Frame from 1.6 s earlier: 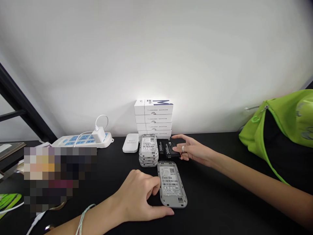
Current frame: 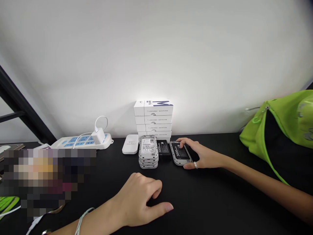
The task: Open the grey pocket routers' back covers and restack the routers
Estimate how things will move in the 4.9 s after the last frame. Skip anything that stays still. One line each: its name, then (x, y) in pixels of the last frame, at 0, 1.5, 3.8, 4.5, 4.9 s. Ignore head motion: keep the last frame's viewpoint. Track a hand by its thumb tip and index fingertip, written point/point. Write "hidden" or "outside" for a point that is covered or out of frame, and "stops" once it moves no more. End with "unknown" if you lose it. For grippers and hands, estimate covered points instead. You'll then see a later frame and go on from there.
grey pocket router: (180, 153) (183, 161) stops
grey pocket router: (148, 147) (175, 191) hidden (200, 154) (200, 154)
grey pocket router: hidden (149, 151) (149, 151) (149, 152) (162, 158)
black 3000mAh battery: (163, 148) (163, 148) hidden hidden (197, 150)
left hand: (170, 207)/(152, 202) (176, 224)/(150, 203) (171, 205)/(154, 201) stops
right hand: (184, 168)/(182, 150) (176, 177)/(185, 175) unknown

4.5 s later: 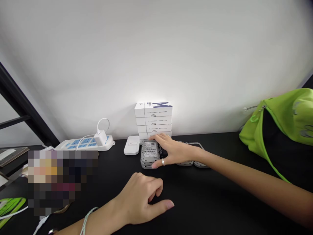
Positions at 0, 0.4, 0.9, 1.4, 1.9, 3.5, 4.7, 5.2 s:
grey pocket router: (150, 151) (163, 157) (174, 185) (174, 184) (174, 182) (214, 183) stops
grey pocket router: hidden (149, 153) (149, 153) (149, 153) (149, 153) (149, 153) (173, 188) (175, 189)
black 3000mAh battery: (164, 149) (164, 149) (164, 149) (164, 151) (173, 176) (213, 180) stops
left hand: (171, 202)/(155, 199) (172, 204)/(153, 202) (173, 211)/(153, 200) (172, 211)/(151, 200) (171, 210)/(152, 200) (174, 204)/(153, 200) (173, 223)/(153, 201) (173, 222)/(158, 201)
right hand: (153, 169)/(149, 143) (165, 178)/(157, 138) (176, 188)/(164, 157) (166, 161)/(161, 142) (178, 194)/(168, 166) (202, 199)/(180, 167) (179, 200)/(164, 165) (164, 162)/(162, 145)

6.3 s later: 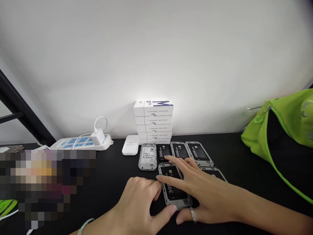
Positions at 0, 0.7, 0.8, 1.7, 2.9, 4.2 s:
grey pocket router: (175, 186) (196, 190) stops
grey pocket router: (148, 157) (148, 157) (148, 157) (155, 176) (163, 183) (169, 182)
black 3000mAh battery: (174, 183) (195, 187) stops
black 3000mAh battery: (164, 152) (164, 152) (164, 152) (164, 152) (167, 148) (168, 178)
left hand: (172, 206)/(155, 206) (169, 196)/(153, 204) (164, 189)/(153, 203) (163, 198)/(151, 214) (172, 214)/(153, 160) (177, 222)/(156, 163)
right hand: (179, 228)/(158, 178) (203, 232)/(175, 183) (182, 210)/(163, 168) (161, 205)/(145, 158) (172, 165)/(167, 140) (184, 212)/(160, 162)

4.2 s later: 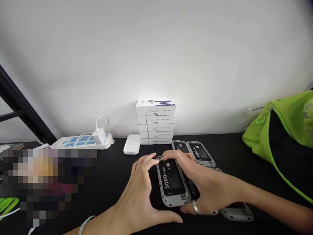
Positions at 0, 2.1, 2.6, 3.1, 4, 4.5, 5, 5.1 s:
grey pocket router: (180, 148) (180, 148) (180, 148) (180, 148) (180, 148) (180, 148) (183, 152) (185, 152)
grey pocket router: (198, 194) (198, 194) (196, 194) (176, 196) (155, 159) (150, 156) stops
grey pocket router: (173, 181) (205, 150) stops
black 3000mAh battery: (194, 189) (194, 189) (196, 190) (176, 192) (170, 150) (165, 152) stops
black 3000mAh battery: (172, 178) (206, 148) stops
left hand: (180, 221)/(159, 163) (166, 197)/(159, 204) (174, 213)/(163, 200) (178, 230)/(166, 173) (151, 171)/(154, 151) (149, 166)/(150, 149) (155, 171)/(155, 153) (159, 179)/(162, 163)

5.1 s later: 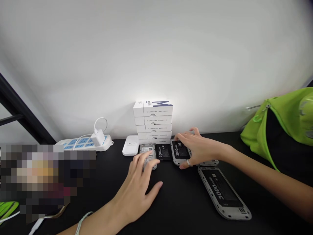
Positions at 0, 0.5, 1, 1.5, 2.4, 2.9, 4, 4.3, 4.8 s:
grey pocket router: (181, 152) (179, 203) (163, 176) (153, 161) (148, 154) (148, 150) (148, 150) (148, 150) hidden
grey pocket router: (204, 156) (204, 156) (204, 156) (204, 156) (200, 151) (196, 156) (171, 185) (155, 164) (149, 152)
black 3000mAh battery: (181, 150) (178, 198) (167, 165) (166, 152) (163, 150) (163, 150) (163, 150) hidden hidden
black 3000mAh battery: (201, 148) (201, 148) (201, 148) (201, 148) (199, 149) (195, 153) (176, 183) (170, 151) (164, 150)
left hand: (157, 180)/(160, 163) outside/(169, 175) (164, 193)/(150, 158) (153, 171)/(148, 150) (145, 166)/(147, 148) (157, 181)/(161, 159) (169, 205)/(159, 165) (158, 177)/(150, 153) (149, 161)/(149, 147)
right hand: (180, 170)/(177, 147) (181, 234)/(177, 194) (168, 165)/(170, 150) (167, 165)/(164, 152) (192, 159)/(181, 137) (201, 178)/(183, 143) (176, 188)/(171, 166) (168, 150)/(168, 147) (165, 160)/(160, 145)

